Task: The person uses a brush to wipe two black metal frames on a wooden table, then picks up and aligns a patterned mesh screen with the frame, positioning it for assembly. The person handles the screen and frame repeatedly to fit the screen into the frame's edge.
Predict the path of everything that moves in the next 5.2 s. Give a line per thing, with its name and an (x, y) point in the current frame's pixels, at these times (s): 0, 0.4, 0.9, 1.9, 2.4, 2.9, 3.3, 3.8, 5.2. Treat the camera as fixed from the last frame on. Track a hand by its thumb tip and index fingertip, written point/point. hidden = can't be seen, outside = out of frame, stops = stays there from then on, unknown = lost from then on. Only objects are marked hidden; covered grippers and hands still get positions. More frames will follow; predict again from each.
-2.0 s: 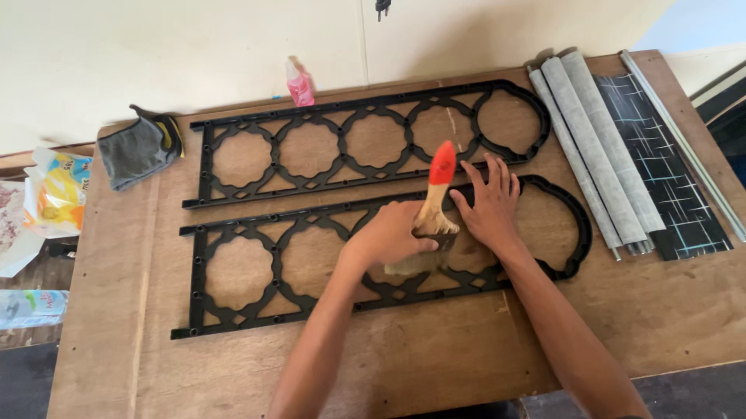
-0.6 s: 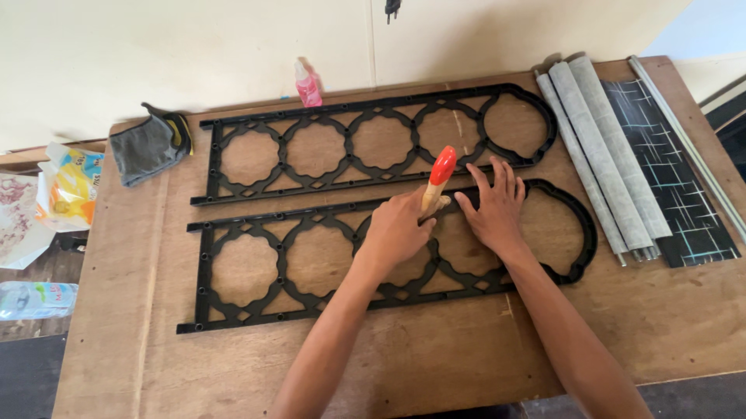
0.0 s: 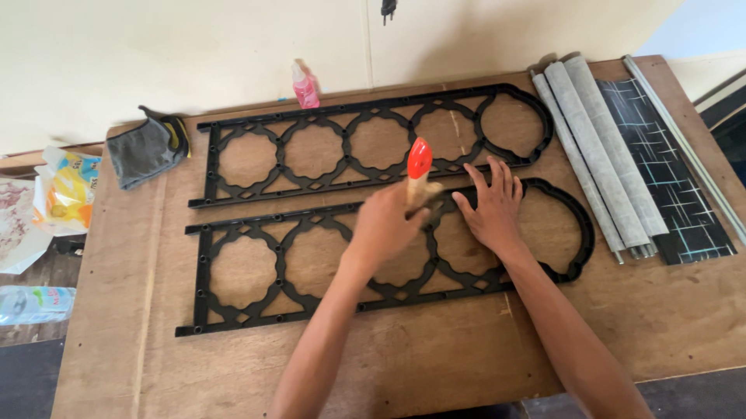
wooden paintbrush with red-tipped handle: (417, 190) (402, 184) (438, 206) (429, 193) (410, 182) (423, 182) (439, 183) (389, 177) (369, 185)
left hand: (423, 212)/(420, 187) (397, 199)/(397, 178) (446, 241)/(442, 218) (441, 223)/(436, 201) (418, 199)/(408, 174) (420, 200)/(416, 179) (440, 197)/(437, 173) (388, 199)/(381, 173) (375, 203)/(363, 189)

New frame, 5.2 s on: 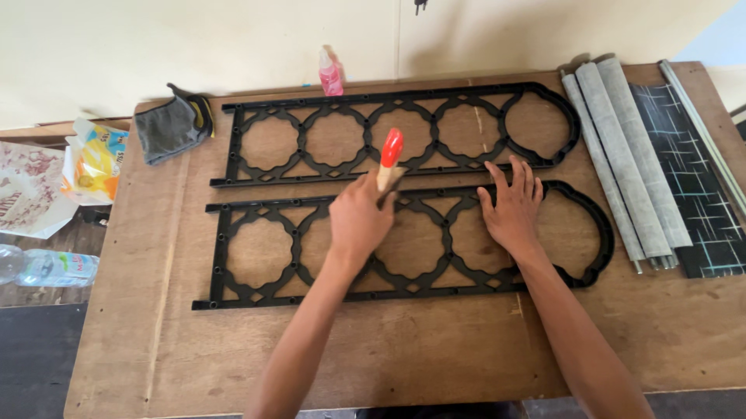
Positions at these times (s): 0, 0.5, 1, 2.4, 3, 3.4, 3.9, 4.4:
wooden paintbrush with red-tipped handle: (387, 175) (384, 182) (372, 185) (346, 204) (348, 213) (345, 217) (358, 223) (362, 231)
left hand: (392, 193)/(381, 178) (392, 197)/(385, 180) (385, 202)/(368, 186) (358, 217)/(346, 194) (353, 224)/(347, 202) (357, 239)/(353, 217) (365, 241)/(360, 213) (371, 256)/(369, 234)
right hand: (480, 189)/(488, 164) (481, 192)/(489, 167) (439, 195)/(460, 158) (412, 197)/(429, 166) stops

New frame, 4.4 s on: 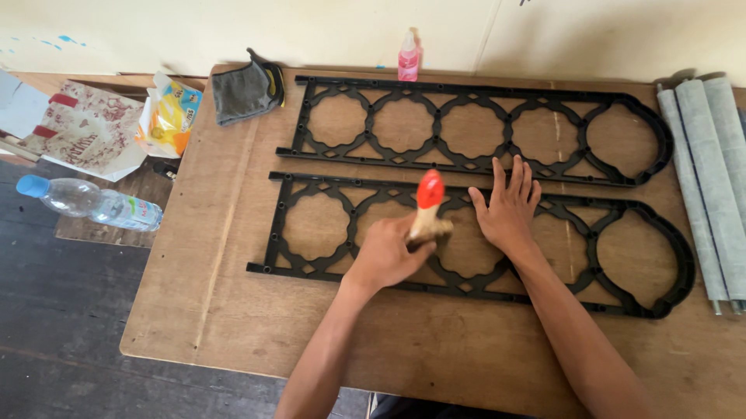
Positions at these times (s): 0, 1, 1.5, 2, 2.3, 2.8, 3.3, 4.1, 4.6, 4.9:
wooden paintbrush with red-tipped handle: (425, 220) (416, 225) (410, 228) (412, 238) (379, 230) (354, 196) (340, 171) (269, 174) (371, 189) (346, 181)
left hand: (432, 246)/(432, 224) (422, 251)/(425, 228) (414, 251)/(417, 222) (419, 258)/(421, 227) (378, 259)/(381, 235) (373, 211)/(357, 188) (353, 184)/(342, 166) (288, 181)/(274, 176) (373, 198)/(366, 174) (366, 191)/(357, 175)
right hand: (473, 190)/(498, 160) (472, 192)/(496, 161) (471, 191)/(495, 161) (472, 192)/(497, 161) (472, 191)/(496, 160) (418, 193)/(428, 162) (406, 196)/(406, 167) stops

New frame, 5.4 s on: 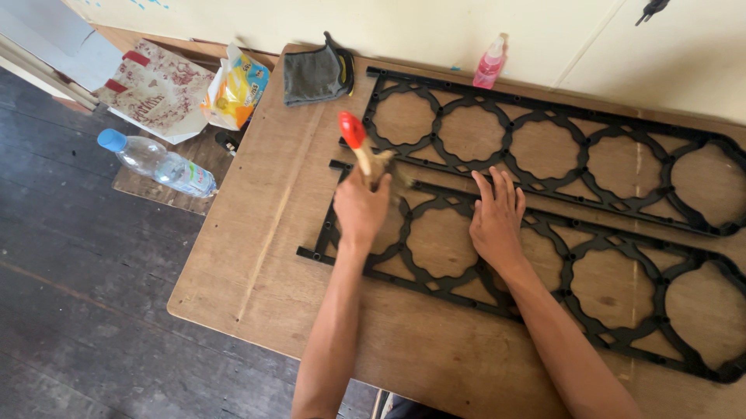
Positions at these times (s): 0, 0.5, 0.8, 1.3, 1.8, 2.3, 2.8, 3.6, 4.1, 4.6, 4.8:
wooden paintbrush with red-tipped handle: (367, 161) (392, 172) (372, 168) (425, 188) (425, 176) (414, 191) (399, 210) (402, 225) (407, 216) (419, 211) (437, 197)
left hand: (387, 176)/(374, 166) (402, 195)/(395, 178) (394, 181)/(385, 166) (440, 200)/(435, 180) (433, 194)/(432, 175) (420, 207)/(417, 187) (410, 229)/(404, 213) (408, 244)/(403, 229) (410, 239)/(404, 226) (422, 237)/(421, 218) (456, 220)/(449, 193)
right hand: (478, 204)/(476, 174) (478, 203)/(476, 174) (479, 203)/(476, 173) (479, 204)/(477, 173) (478, 204)/(477, 172) (479, 203)/(478, 173) (479, 201)/(478, 173) (480, 202)/(480, 172) (479, 202)/(478, 173) (482, 200)/(481, 173) (501, 196)/(492, 169)

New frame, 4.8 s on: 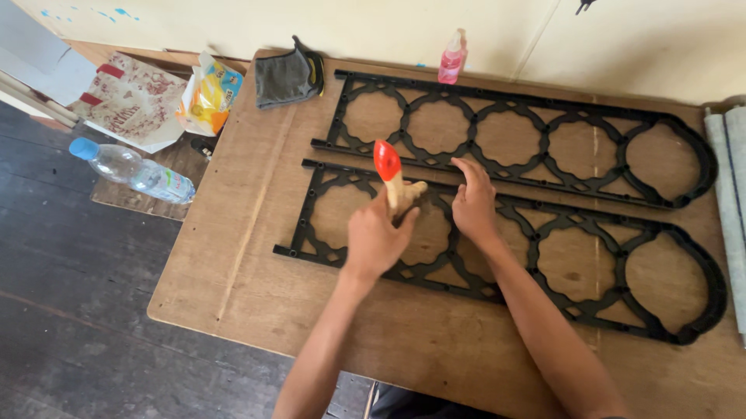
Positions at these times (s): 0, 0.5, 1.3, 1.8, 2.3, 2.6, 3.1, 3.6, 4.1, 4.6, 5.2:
wooden paintbrush with red-tipped handle: (396, 190) (439, 210) (434, 216) (435, 217) (443, 225) (439, 223) (433, 218) (434, 219) (433, 229) (414, 234) (390, 227)
left hand: (416, 211)/(408, 186) (446, 235)/(440, 217) (445, 246)/(439, 228) (444, 245)/(439, 228) (448, 250)/(446, 229) (445, 253)/(440, 237) (442, 242)/(440, 226) (443, 251)/(439, 234) (434, 261)/(435, 241) (426, 254)/(426, 235) (407, 242)/(401, 223)
right hand: (464, 188)/(454, 162) (463, 189)/(452, 166) (465, 188)/(450, 166) (461, 188)/(448, 168) (462, 186)/(450, 168) (462, 186)/(449, 169) (462, 185)/(450, 168) (464, 186)/(451, 169) (463, 187)/(451, 170) (452, 195)/(456, 174) (480, 208)/(496, 174)

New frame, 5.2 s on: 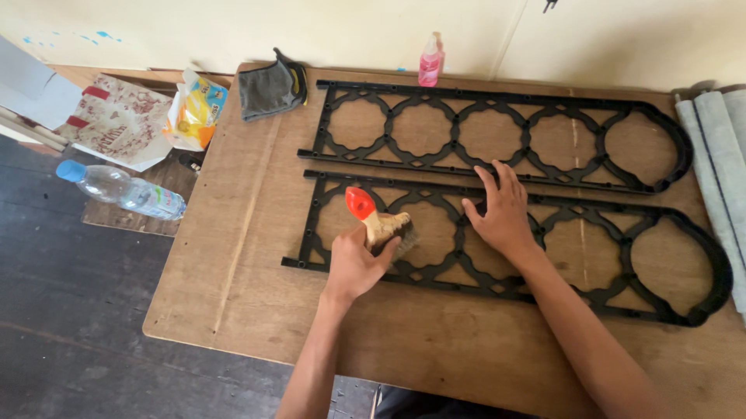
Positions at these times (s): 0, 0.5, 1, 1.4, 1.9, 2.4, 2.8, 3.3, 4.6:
wooden paintbrush with red-tipped handle: (378, 225) (280, 195) (286, 178) (289, 178) (281, 180) (284, 180) (292, 172) (278, 160) (309, 164)
left hand: (395, 238)/(388, 220) (304, 193)/(289, 192) (305, 193)/(293, 189) (306, 187)/(293, 183) (301, 189)/(288, 189) (302, 202)/(288, 199) (310, 190)/(294, 190) (300, 170)/(284, 166) (315, 173)/(303, 164)
right hand: (466, 202)/(480, 168) (373, 212)/(379, 176) (340, 212)/(341, 173) (343, 208)/(341, 174) stops

